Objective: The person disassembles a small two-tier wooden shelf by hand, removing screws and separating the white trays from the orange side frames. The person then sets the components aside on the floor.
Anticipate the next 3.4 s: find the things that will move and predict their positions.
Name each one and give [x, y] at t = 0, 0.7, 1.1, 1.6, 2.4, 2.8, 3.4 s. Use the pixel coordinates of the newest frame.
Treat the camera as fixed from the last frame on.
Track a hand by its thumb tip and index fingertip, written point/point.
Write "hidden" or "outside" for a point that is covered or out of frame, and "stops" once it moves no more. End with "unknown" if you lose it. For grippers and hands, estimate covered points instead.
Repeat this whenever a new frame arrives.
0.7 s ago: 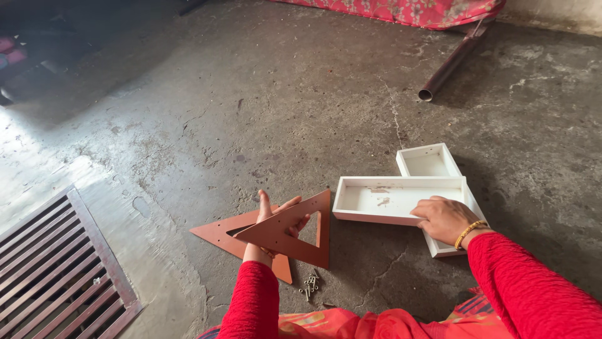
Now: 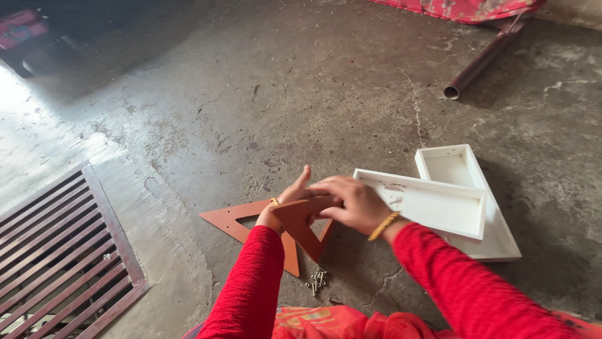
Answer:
small white wooden tray: [421, 204] [421, 204] [415, 204] [378, 175] [344, 175] [351, 176] [339, 177]
orange triangular side frame: [309, 221] [300, 215] [311, 210] [314, 217] [327, 223] stops
left hand: [310, 167]/[336, 193] [289, 201]/[295, 180] [285, 193]/[292, 177] [279, 210]/[278, 195] [329, 223]/[320, 211] [327, 222]/[316, 209] [306, 211]/[321, 209]
right hand: [324, 214]/[317, 190] [302, 199]/[298, 191] [397, 228]/[396, 215] [375, 207]/[369, 208] [348, 215]/[351, 217] [353, 210]/[352, 212] [347, 218]/[349, 221]

